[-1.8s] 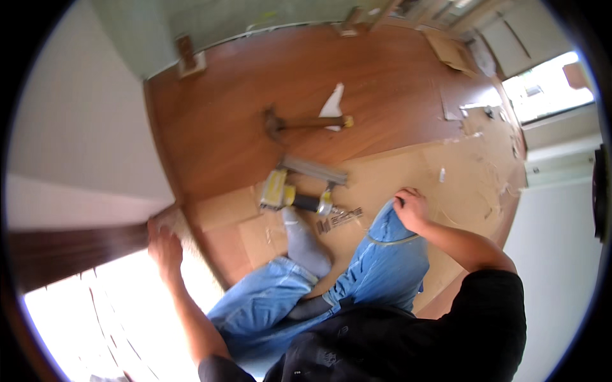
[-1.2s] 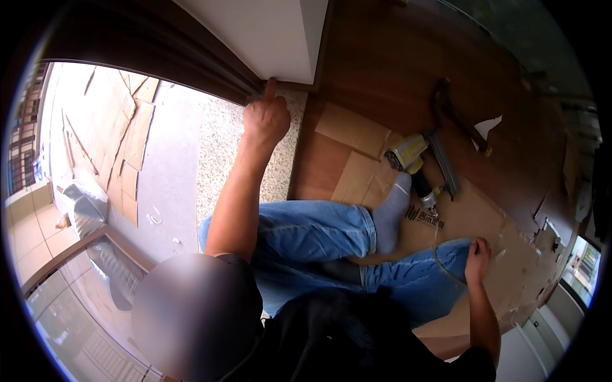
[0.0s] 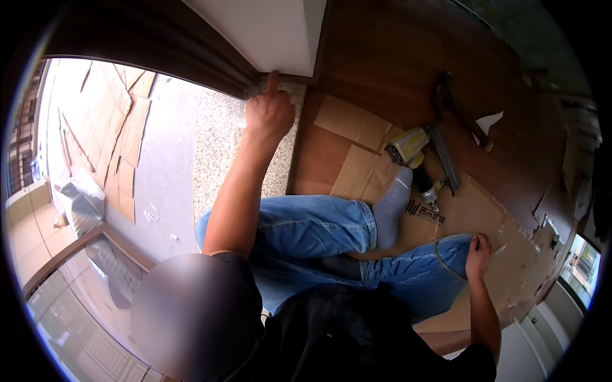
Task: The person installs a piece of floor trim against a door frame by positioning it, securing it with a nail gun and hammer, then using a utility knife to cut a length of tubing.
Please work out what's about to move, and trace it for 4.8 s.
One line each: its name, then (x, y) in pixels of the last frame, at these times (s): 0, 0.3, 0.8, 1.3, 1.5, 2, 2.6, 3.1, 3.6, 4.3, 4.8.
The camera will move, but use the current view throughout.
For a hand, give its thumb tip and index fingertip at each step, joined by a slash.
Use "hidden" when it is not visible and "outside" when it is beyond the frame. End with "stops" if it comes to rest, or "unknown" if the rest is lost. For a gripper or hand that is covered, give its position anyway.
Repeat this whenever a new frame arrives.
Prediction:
blue utility knife: (421, 315) (421, 315) (421, 315) (421, 315) (421, 315) (437, 312) (459, 340) (453, 345) (451, 344) (446, 337) (449, 335)
left hand: (287, 107)/(280, 102) (297, 110)/(289, 103) (308, 100)/(310, 98) (407, 171)/(412, 153) (433, 244)/(447, 211) (450, 319)/(472, 260) (440, 347)/(469, 282) (439, 345)/(459, 284) (434, 329)/(448, 272) (433, 330)/(446, 268) (432, 320)/(442, 260)
right hand: (476, 239)/(478, 236) (475, 241)/(477, 238) (472, 240)/(474, 238) (485, 245)/(485, 241) (485, 287)/(489, 284) (430, 305)/(433, 303) (440, 320)/(462, 301) (431, 318)/(467, 312) (430, 314)/(466, 312) (422, 316)/(458, 310) (425, 311)/(462, 306)

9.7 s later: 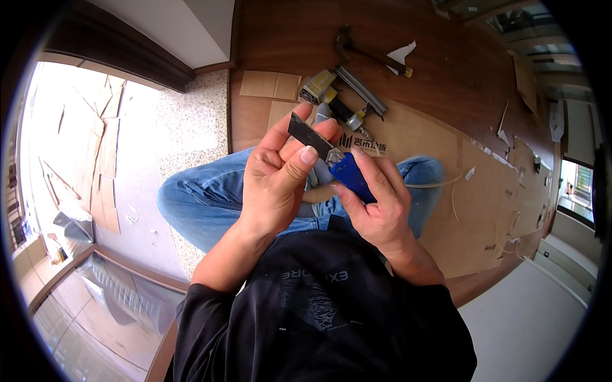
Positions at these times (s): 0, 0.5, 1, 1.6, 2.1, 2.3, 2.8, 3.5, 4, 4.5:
blue utility knife: (342, 167) (347, 167) (344, 166) (346, 167) (347, 165) (347, 166) (347, 165) (366, 166) (359, 167) (347, 182)
left hand: (312, 150)/(303, 106) (313, 153)/(303, 107) (313, 153)/(302, 106) (317, 148)/(300, 103) (316, 154)/(303, 108) (317, 152)/(303, 106) (316, 155)/(305, 106) (316, 152)/(311, 108) (325, 163)/(302, 105) (332, 178)/(305, 107)
right hand: (337, 183)/(353, 145) (342, 179)/(360, 145) (338, 184)/(354, 146) (341, 182)/(359, 146) (340, 181)/(357, 143) (342, 182)/(358, 146) (340, 182)/(357, 145) (351, 177)/(366, 141) (344, 173)/(357, 141) (334, 189)/(341, 151)

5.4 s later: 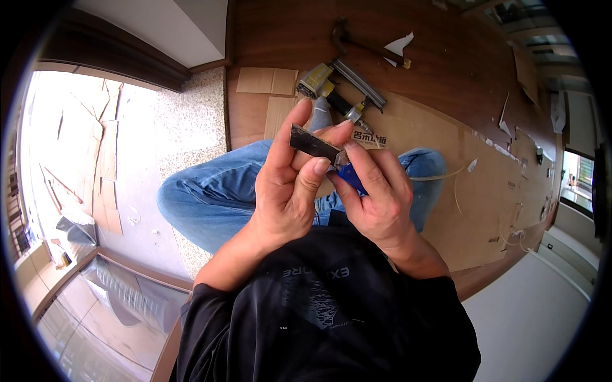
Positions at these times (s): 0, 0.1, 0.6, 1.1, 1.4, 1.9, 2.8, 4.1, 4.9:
blue utility knife: (346, 167) (346, 167) (342, 171) (344, 167) (339, 174) (341, 168) (358, 162) (385, 161) (354, 184)
left hand: (322, 159)/(301, 103) (324, 161)/(300, 101) (320, 163)/(298, 103) (321, 161)/(298, 104) (321, 163)/(293, 101) (321, 161)/(296, 104) (323, 168)/(274, 94) (333, 176)/(307, 104) (336, 184)/(307, 103)
right hand: (337, 175)/(345, 138) (335, 173)/(345, 138) (327, 184)/(339, 144) (332, 176)/(344, 138) (326, 185)/(336, 144) (330, 178)/(340, 140) (344, 166)/(347, 139) (340, 170)/(354, 146) (337, 193)/(348, 151)

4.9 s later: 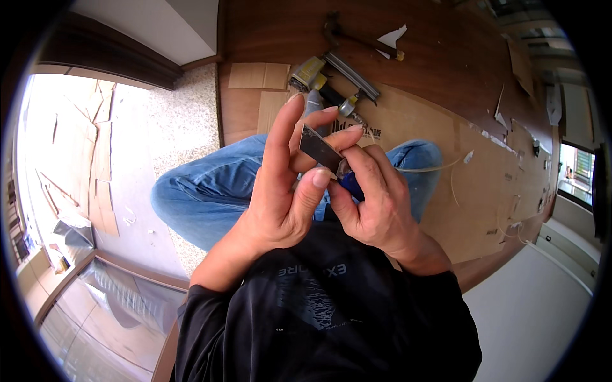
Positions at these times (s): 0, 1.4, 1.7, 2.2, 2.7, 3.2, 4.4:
blue utility knife: (346, 175) (342, 169) (342, 168) (366, 158) (339, 156) (347, 154) (347, 151)
left hand: (326, 174)/(295, 92) (329, 165)/(288, 93) (329, 164)/(287, 92) (328, 162)/(291, 91) (326, 154)/(289, 87) (327, 154)/(289, 87) (329, 161)/(292, 92)
right hand: (329, 184)/(339, 141) (325, 177)/(337, 138) (324, 175)/(338, 137) (348, 169)/(360, 134) (333, 162)/(336, 138) (337, 163)/(338, 140) (346, 158)/(348, 138)

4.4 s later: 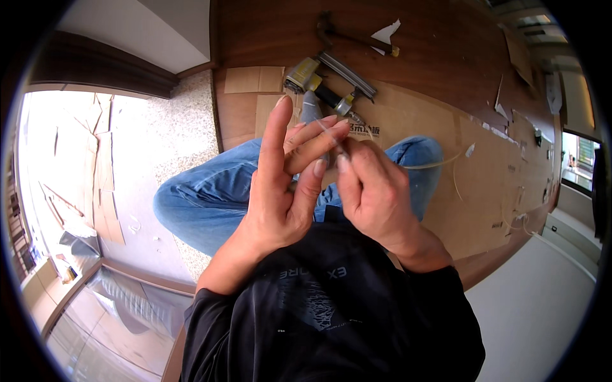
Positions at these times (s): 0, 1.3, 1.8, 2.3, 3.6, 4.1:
blue utility knife: (342, 152) (350, 141) (369, 142) (341, 149) (334, 158) (384, 134)
left hand: (322, 164)/(281, 96) (260, 159)/(308, 101) (240, 150)/(309, 105) (318, 199)/(276, 97) (310, 185)/(282, 99) (296, 159)/(286, 96)
right hand: (342, 159)/(342, 139) (349, 150)/(350, 134) (363, 149)/(362, 135) (346, 159)/(346, 143) (342, 165)/(339, 151) (375, 139)/(369, 132)

